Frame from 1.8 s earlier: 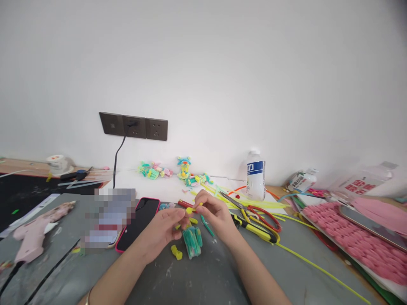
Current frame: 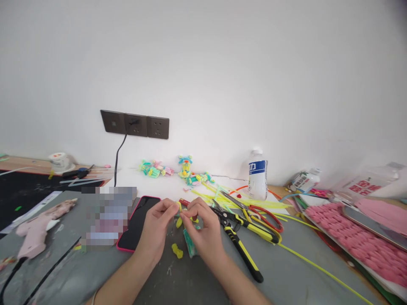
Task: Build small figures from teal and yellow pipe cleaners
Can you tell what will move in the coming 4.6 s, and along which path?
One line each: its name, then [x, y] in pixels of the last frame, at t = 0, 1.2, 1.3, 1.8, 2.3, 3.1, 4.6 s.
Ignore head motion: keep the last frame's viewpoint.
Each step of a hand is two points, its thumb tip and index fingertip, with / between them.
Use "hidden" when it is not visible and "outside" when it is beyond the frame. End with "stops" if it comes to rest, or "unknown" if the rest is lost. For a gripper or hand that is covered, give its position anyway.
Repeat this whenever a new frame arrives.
small coiled yellow pipe cleaner piece: [180, 208] [188, 211] [187, 210] [181, 206] [187, 212] [184, 209] [185, 209]
left hand: [181, 204]/[174, 218] [189, 209]/[186, 217] [188, 207]/[186, 215] [183, 205]/[182, 215] [193, 212]/[190, 221] [185, 206]/[177, 221] [185, 205]/[185, 220]
right hand: [183, 212]/[186, 224] [193, 208]/[191, 213] [193, 208]/[192, 215] [188, 208]/[187, 216] [193, 208]/[190, 213] [191, 210]/[187, 214] [187, 209]/[185, 209]

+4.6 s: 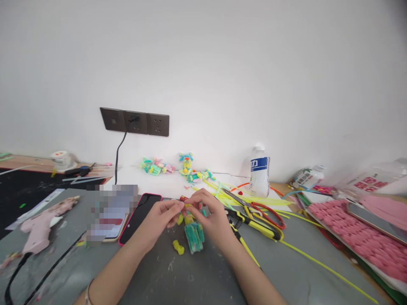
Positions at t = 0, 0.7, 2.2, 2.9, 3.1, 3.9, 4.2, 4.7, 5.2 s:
small coiled yellow pipe cleaner piece: [186, 206] [194, 196] [188, 206] [187, 207] [194, 198] [189, 206] stops
bow-shaped yellow pipe cleaner piece: [179, 247] [181, 240] [184, 207] [183, 209] [184, 208] [187, 212] stops
left hand: [186, 202]/[186, 217] [179, 243]/[179, 243] [184, 207]/[181, 202] [185, 208]/[184, 204] [187, 207]/[182, 206] [188, 210]/[189, 206] [188, 211]/[189, 207] stops
right hand: [188, 206]/[186, 206] [194, 198]/[193, 198] [191, 200]/[189, 206] [187, 204]/[192, 206] [193, 198]/[193, 196] [189, 204]/[191, 204] [188, 204]/[189, 204] [187, 206]/[187, 206] [188, 206]/[188, 208]

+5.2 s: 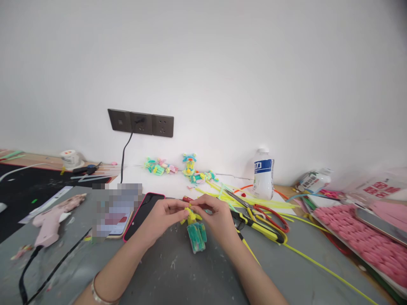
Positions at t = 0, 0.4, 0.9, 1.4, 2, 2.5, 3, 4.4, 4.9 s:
small coiled yellow pipe cleaner piece: [190, 206] [190, 206] [190, 205] [190, 207] [189, 207] [189, 207] [189, 208] [180, 233] [181, 243]
bow-shaped yellow pipe cleaner piece: [189, 213] [190, 213] [190, 213] [189, 216] [189, 215] [188, 215] [189, 215] [184, 200] [189, 205]
left hand: [193, 212]/[192, 209] [192, 211]/[192, 210] [192, 208]/[190, 212] [193, 205]/[188, 213] [191, 207]/[186, 215] [191, 207]/[188, 214] [191, 209]/[189, 216] [183, 201]/[181, 194] [187, 206]/[186, 197]
right hand: [191, 206]/[191, 207] [191, 206]/[190, 207] [192, 206]/[185, 204] [189, 208]/[188, 209] [191, 207]/[190, 211] [191, 207]/[188, 210] [189, 208]/[188, 211] [180, 236]/[182, 230] [191, 206]/[192, 204]

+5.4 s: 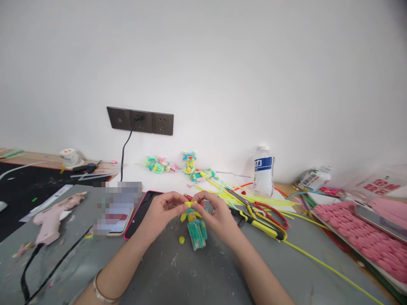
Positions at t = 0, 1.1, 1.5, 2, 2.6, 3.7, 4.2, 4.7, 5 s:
pink hot glue gun: [53, 215] [53, 215] [53, 215] [53, 215] [53, 215] [44, 214] [96, 189] [228, 239] [217, 242]
bow-shaped yellow pipe cleaner piece: [189, 204] [189, 207] [190, 211] [189, 203] [183, 197] [176, 190] [180, 194] [184, 199] [185, 200]
left hand: [189, 205]/[188, 204] [191, 207]/[190, 211] [191, 212]/[192, 216] [190, 204]/[189, 203] [184, 198]/[182, 197] [177, 193]/[175, 192] unknown
right hand: [193, 204]/[193, 206] [192, 205]/[194, 211] [192, 208]/[196, 217] [193, 206]/[192, 206] [217, 187]/[213, 191] [33, 244]/[58, 207] [84, 249]/[94, 214] [221, 246]/[202, 228] [217, 253]/[194, 235]

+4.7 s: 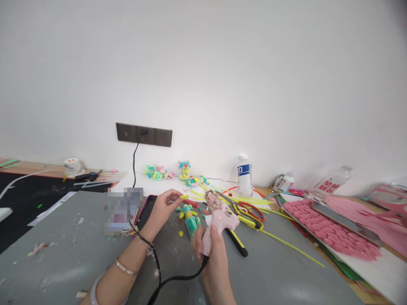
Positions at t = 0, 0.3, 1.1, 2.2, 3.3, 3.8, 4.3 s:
pink hot glue gun: [218, 219] [211, 225] [210, 225] [201, 226] hidden hidden [45, 244]
right hand: [213, 223]/[199, 216] [211, 233]/[193, 225] [209, 233]/[192, 233] [193, 236]/[189, 232] unknown

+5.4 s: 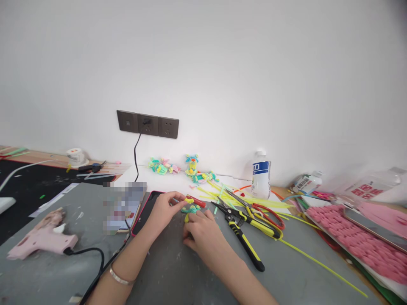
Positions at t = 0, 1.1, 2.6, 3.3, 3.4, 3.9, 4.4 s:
small coiled yellow pipe cleaner piece: [187, 236] [203, 193] [197, 207] stops
bow-shaped yellow pipe cleaner piece: [189, 201] [193, 204] [195, 209] stops
left hand: [188, 202]/[186, 202] [193, 204]/[190, 206] [195, 209]/[194, 210] [195, 207]/[193, 209] stops
right hand: [186, 239]/[186, 237] [203, 193]/[203, 191] [196, 203]/[198, 208] [196, 201]/[197, 206] [198, 199]/[197, 202] [195, 202]/[198, 206] [196, 203]/[198, 207]

